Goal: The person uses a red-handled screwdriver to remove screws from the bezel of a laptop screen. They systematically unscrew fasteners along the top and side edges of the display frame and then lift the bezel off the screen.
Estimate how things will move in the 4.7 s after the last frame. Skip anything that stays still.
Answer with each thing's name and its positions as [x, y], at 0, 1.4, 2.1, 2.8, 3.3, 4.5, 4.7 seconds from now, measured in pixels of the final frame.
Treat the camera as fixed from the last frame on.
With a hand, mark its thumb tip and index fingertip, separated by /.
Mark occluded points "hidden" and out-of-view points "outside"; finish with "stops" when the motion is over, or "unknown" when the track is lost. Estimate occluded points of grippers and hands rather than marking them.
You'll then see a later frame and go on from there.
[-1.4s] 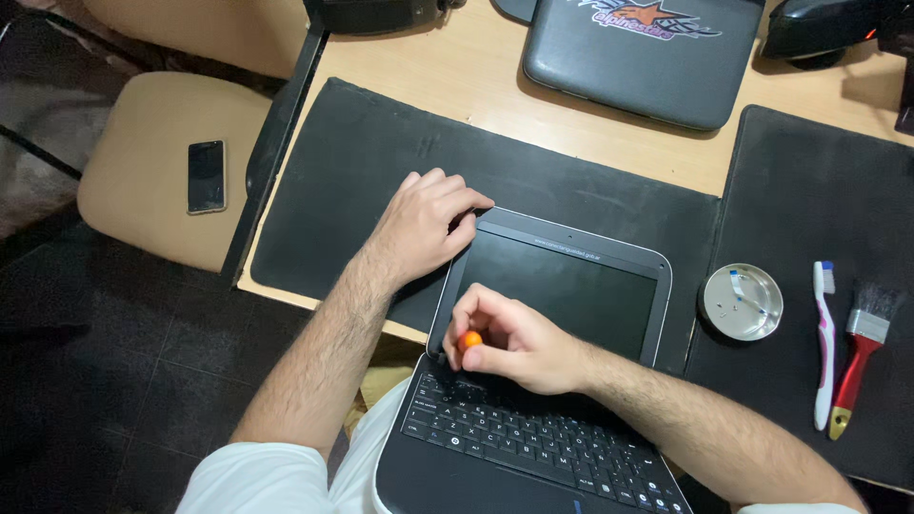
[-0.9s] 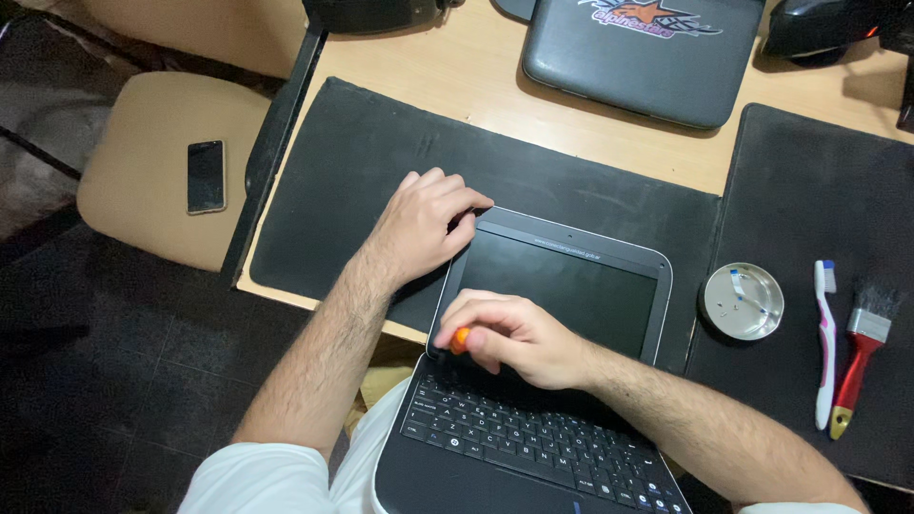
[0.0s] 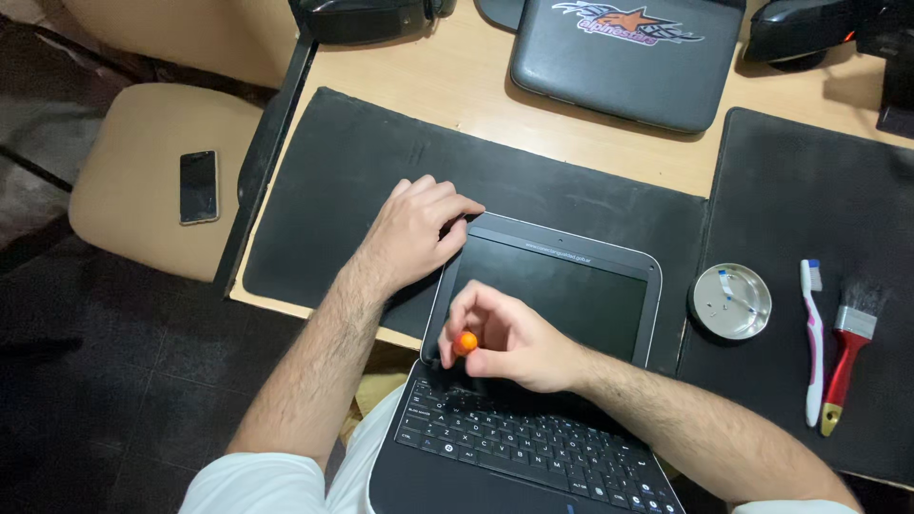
red-handled screwdriver: [466, 344] [716, 319] [824, 337] [733, 340] [718, 348] [688, 352] [699, 362]
left hand: [465, 219]/[477, 212] [463, 220]/[479, 216] [462, 218]/[482, 214] [476, 227]/[502, 217] [489, 221]/[488, 212] [463, 317]/[460, 256] [443, 330]/[448, 270]
right hand: [458, 368]/[445, 331] [734, 320]/[720, 298] [777, 321]/[766, 327] [701, 329]/[710, 335] [700, 342]/[674, 323] [669, 345]/[657, 364] [676, 357]/[655, 358]

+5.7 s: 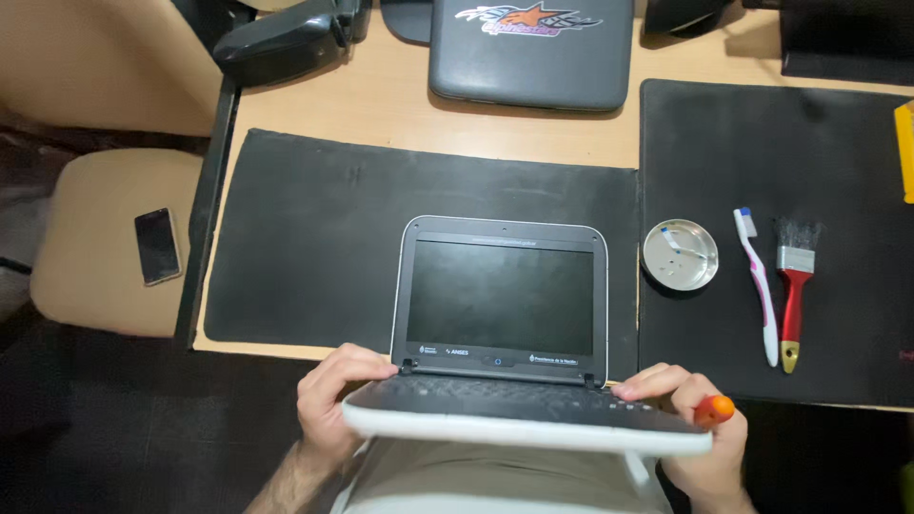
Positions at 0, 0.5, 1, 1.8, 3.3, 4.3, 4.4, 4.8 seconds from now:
red-handled screwdriver: [711, 413] [707, 406] [782, 503] [692, 273] [656, 224] [628, 206] [624, 206] [640, 199]
left hand: [389, 380]/[389, 373] [419, 302]/[411, 309] [522, 275]/[525, 232] [583, 246]/[582, 233] [574, 251]/[572, 231] [574, 255]/[574, 230] stops
right hand: [666, 397]/[682, 430] [667, 484]/[681, 430] outside/[731, 502] [673, 275]/[652, 264] [623, 222]/[662, 208] [599, 217]/[645, 167] [599, 221]/[634, 170] [606, 211]/[658, 161]

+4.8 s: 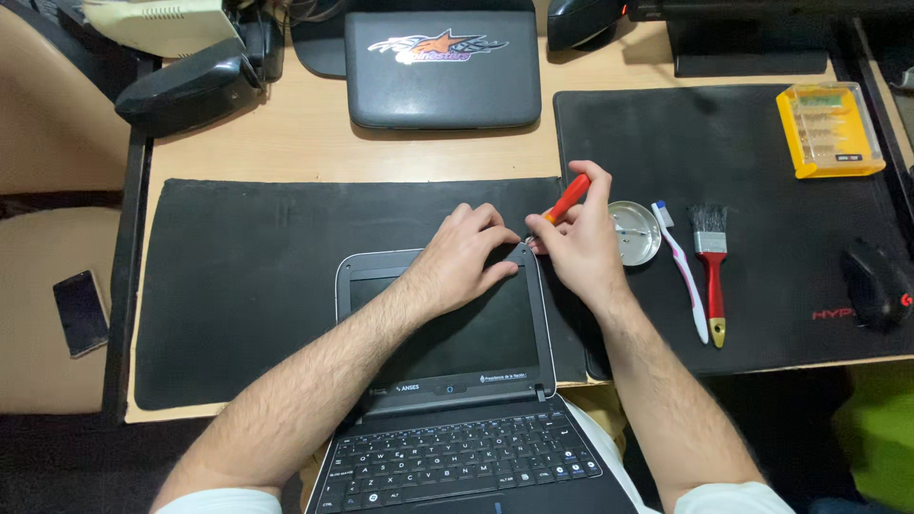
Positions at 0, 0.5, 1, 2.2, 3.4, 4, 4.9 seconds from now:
red-handled screwdriver: [563, 204] [552, 202] [555, 206] [517, 215] [385, 210] [381, 210] [381, 198]
small black laptop with white trim: [450, 394] [449, 394] [450, 391] [447, 372] [449, 377] stops
left hand: [515, 268]/[512, 243] [515, 267]/[510, 242] [512, 267]/[511, 242] [406, 277]/[388, 251] [376, 273]/[348, 259] [376, 275]/[348, 260] [383, 274]/[357, 255]
right hand: [534, 219]/[573, 167] [528, 222]/[564, 161] [533, 219]/[577, 157] [492, 234]/[528, 172] [373, 232]/[381, 192] [365, 235]/[376, 194] [363, 224]/[369, 173]

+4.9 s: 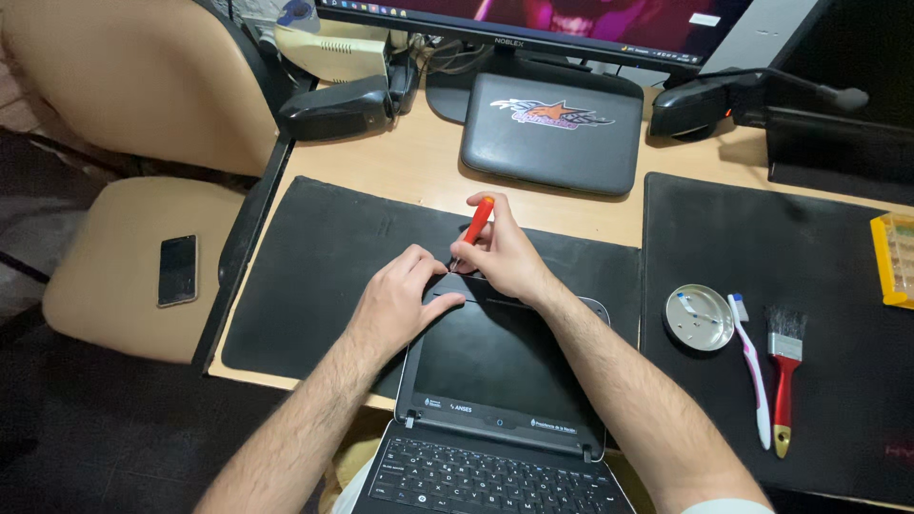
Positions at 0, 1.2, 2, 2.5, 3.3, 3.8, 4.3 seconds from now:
red-handled screwdriver: [474, 230] [491, 232] [519, 242] [510, 241] [559, 253] [559, 254] [565, 246]
left hand: [461, 297]/[443, 274] [472, 299]/[452, 281] [488, 299]/[475, 278] [491, 302]/[475, 277] [505, 312]/[493, 280] [529, 308]/[499, 282] [531, 310]/[501, 282]
right hand: [454, 249]/[469, 206] [469, 250]/[487, 214] [496, 262]/[517, 227] [492, 266]/[507, 230] [536, 271]/[558, 236] [538, 275]/[559, 241] [540, 266]/[561, 230]

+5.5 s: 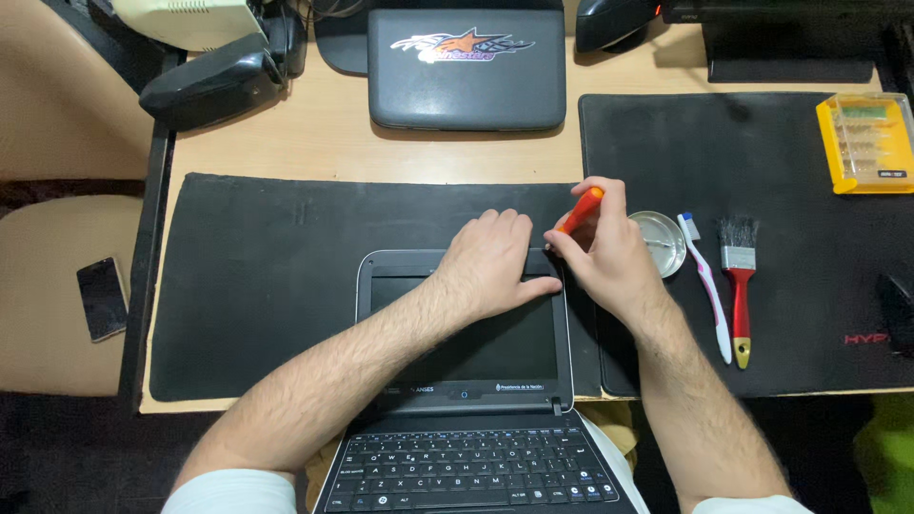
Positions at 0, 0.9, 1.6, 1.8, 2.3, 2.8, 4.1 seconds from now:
red-handled screwdriver: [576, 216] [606, 257] [619, 262] [615, 267] [619, 274] [604, 265] [618, 314]
left hand: [558, 289]/[518, 242] [565, 286]/[540, 249] [553, 259]/[540, 250] [556, 259]/[550, 249] [552, 257]/[549, 250] [554, 255]/[549, 251] [580, 296]/[569, 290]
right hand: [554, 237]/[577, 196] [578, 262]/[621, 240] [585, 265]/[625, 253] [583, 267]/[626, 256] [580, 274]/[628, 259] [578, 274]/[613, 256] [585, 318]/[624, 303]

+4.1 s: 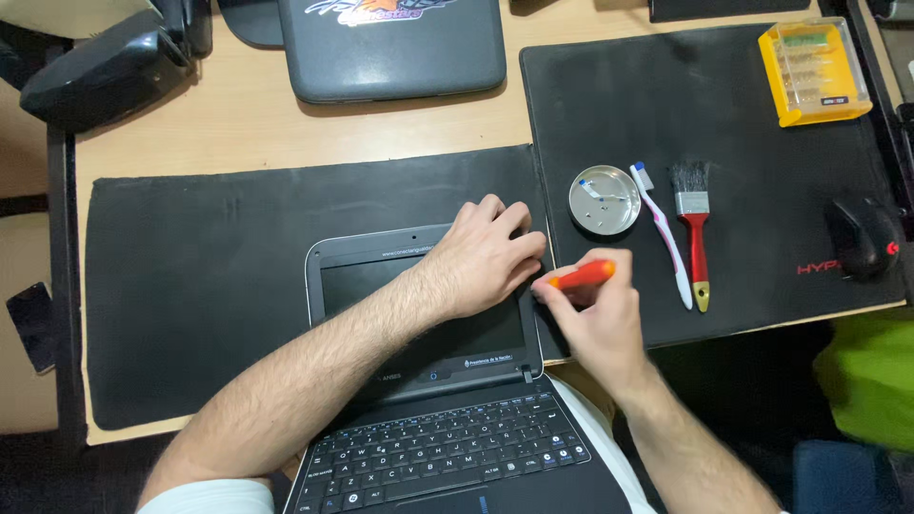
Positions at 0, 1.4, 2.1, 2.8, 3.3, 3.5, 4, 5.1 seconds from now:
red-handled screwdriver: [577, 277] [472, 180] [480, 175] [450, 199] [276, 281] [269, 283] [265, 300] [264, 313]
small black laptop with white trim: [434, 380] [431, 381] [429, 380] [425, 384] [421, 386] stops
left hand: [538, 263]/[526, 258] [409, 256]/[377, 233] [398, 248]/[340, 242] [300, 248]/[310, 260] [298, 256]/[311, 264] stops
right hand: [546, 285]/[582, 264] [445, 203]/[461, 156] [449, 202]/[468, 154] [424, 232]/[437, 175] [283, 309]/[252, 273] [278, 306]/[250, 276] [277, 312]/[240, 288] [274, 335]/[260, 316]

